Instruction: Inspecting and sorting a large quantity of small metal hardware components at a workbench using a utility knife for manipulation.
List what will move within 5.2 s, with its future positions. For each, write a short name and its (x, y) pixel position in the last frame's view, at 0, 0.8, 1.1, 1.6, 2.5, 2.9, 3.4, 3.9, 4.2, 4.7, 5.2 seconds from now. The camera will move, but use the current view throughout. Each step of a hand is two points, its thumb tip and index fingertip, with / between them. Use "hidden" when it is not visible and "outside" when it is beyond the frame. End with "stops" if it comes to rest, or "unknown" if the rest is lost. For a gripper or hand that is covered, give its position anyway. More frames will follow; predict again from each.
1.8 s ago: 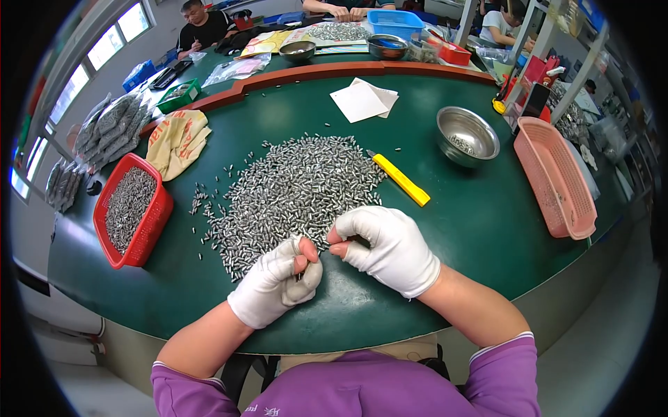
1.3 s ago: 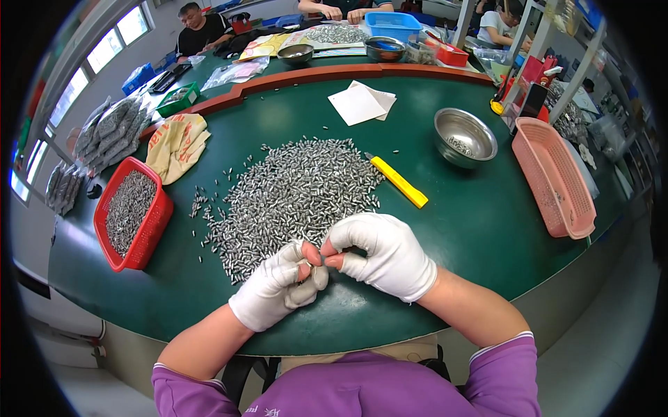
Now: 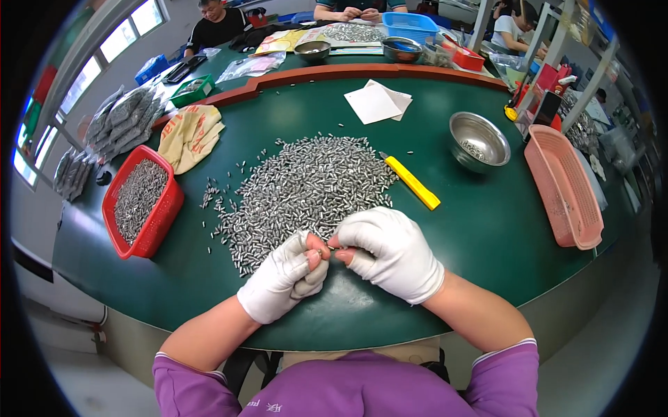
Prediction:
small metal component: (329, 250) (326, 248) (325, 254) (322, 252) (322, 259) (331, 266) (328, 265) (323, 257) (322, 256) stops
left hand: (316, 253)/(324, 256) (319, 256)/(327, 256) (319, 257)/(327, 259) (316, 252)/(328, 255) (316, 259)/(324, 260) (327, 270)/(335, 262) (325, 269)/(331, 263) (314, 254)/(332, 260) stops
right hand: (340, 255)/(340, 245) (346, 255)/(337, 243) (352, 251)/(344, 241) (376, 236)/(376, 235) (352, 246)/(350, 237) (338, 266)/(337, 252) (336, 271)/(329, 257) (337, 264)/(331, 249) stops

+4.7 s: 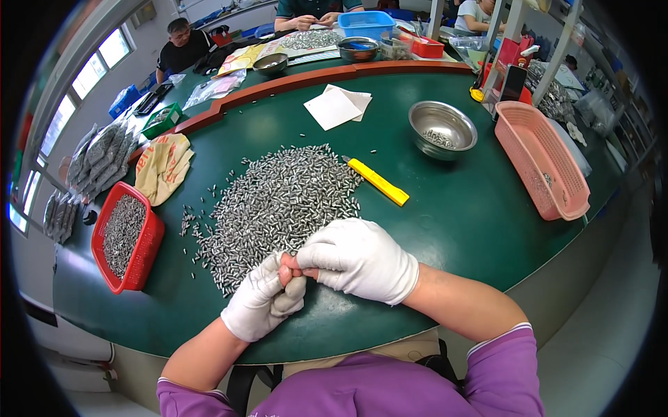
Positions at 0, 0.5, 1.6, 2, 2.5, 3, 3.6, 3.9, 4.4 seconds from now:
yellow utility knife: (377, 180) (377, 180) (377, 180) (372, 180) (398, 331) (338, 333) (331, 331) (331, 333) (341, 322)
small metal component: (292, 268) (289, 268) (279, 254) (307, 323) (311, 310) (312, 316) (311, 317) (311, 317) (312, 312)
left hand: (284, 268)/(295, 270) (282, 266)/(294, 273) (277, 253)/(283, 259) (304, 317)/(298, 315) (308, 314)/(304, 311) (305, 318)/(303, 318) unknown
right hand: (308, 275)/(299, 263) (309, 272)/(301, 262) (379, 173)/(380, 162) (376, 191)/(389, 180) (412, 354)/(405, 316) (371, 356)/(349, 328) (369, 358)/(342, 328) (365, 362)/(344, 332) (382, 345)/(357, 316)

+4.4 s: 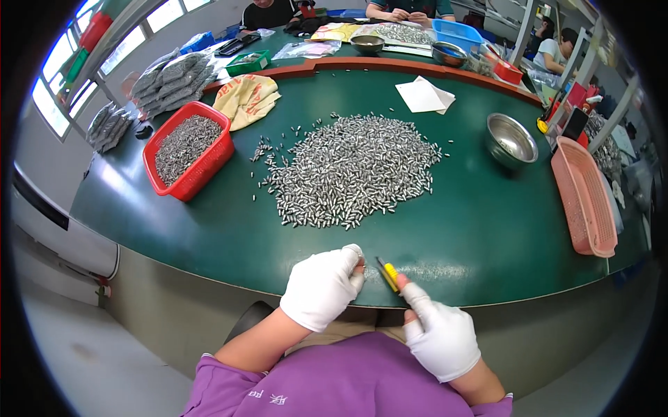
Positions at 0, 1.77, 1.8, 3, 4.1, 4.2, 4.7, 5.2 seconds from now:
yellow utility knife: (391, 276) (477, 233) stops
left hand: (358, 268)/(355, 264) (155, 137)/(158, 133) (155, 141)/(157, 136) (200, 126)/(197, 122) (187, 148)/(181, 141) (184, 144)/(183, 139) (178, 142)/(176, 137) (166, 118)/(160, 112)
right hand: (417, 314)/(406, 276) (379, 277)/(380, 270) (379, 278)/(379, 270) (379, 278)/(387, 272) (374, 283)/(372, 274) (375, 282)/(374, 273) (372, 276)/(370, 268) (376, 276)/(373, 269)

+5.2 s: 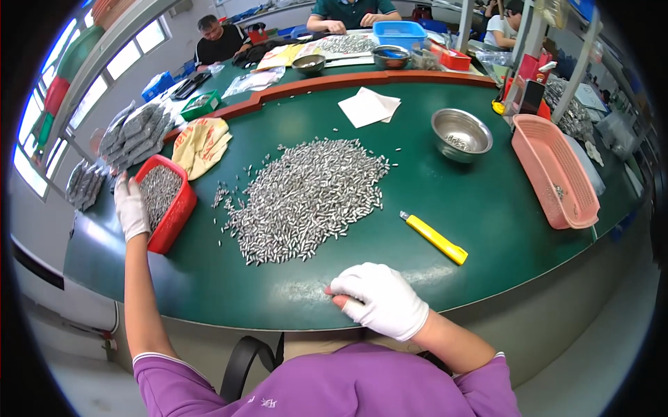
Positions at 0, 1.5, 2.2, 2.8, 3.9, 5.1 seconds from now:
left hand: (130, 179)/(124, 173) (329, 244)/(334, 248) (324, 238)/(334, 250) (325, 242)/(335, 251) (325, 245)/(332, 251) (320, 239)/(330, 250)
right hand: (338, 299)/(335, 293) (333, 252)/(337, 238) stops

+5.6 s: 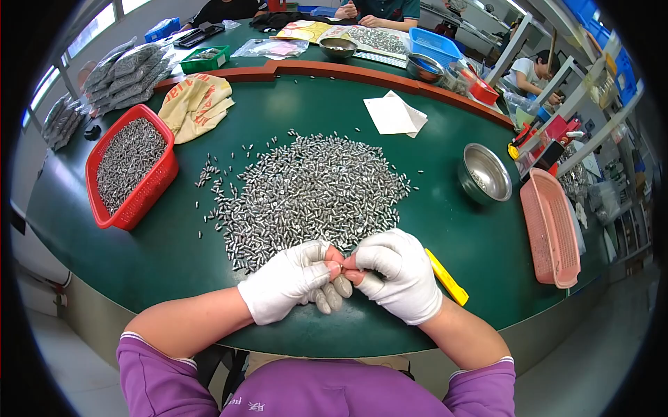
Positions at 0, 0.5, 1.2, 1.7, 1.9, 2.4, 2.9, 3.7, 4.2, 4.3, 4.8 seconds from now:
right hand: (347, 275)/(354, 265) (348, 275)/(357, 267) (346, 276)/(356, 267) (346, 276)/(358, 269) (346, 276)/(359, 269) (347, 275)/(355, 267) (347, 276)/(358, 269) (346, 280)/(356, 271) (345, 286)/(351, 272) stops

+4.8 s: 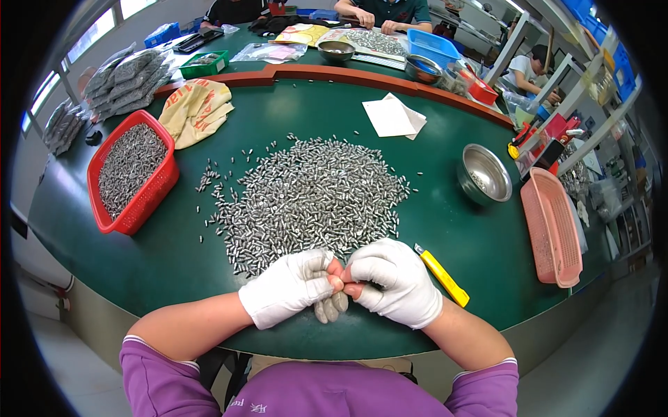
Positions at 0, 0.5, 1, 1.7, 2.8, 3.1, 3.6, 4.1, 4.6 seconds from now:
left hand: (341, 280)/(343, 282) (339, 271)/(343, 276) (332, 248)/(328, 248) (334, 261)/(337, 261) (333, 264)/(324, 257) (331, 263)/(323, 258) (330, 261)/(323, 255) (330, 264)/(321, 259) (332, 265)/(321, 261)
right hand: (344, 292)/(349, 278) (345, 280)/(354, 271) (373, 244)/(375, 239) (361, 249)/(362, 242) (362, 247)/(368, 236) (363, 248)/(369, 239) (358, 252)/(363, 240) stops

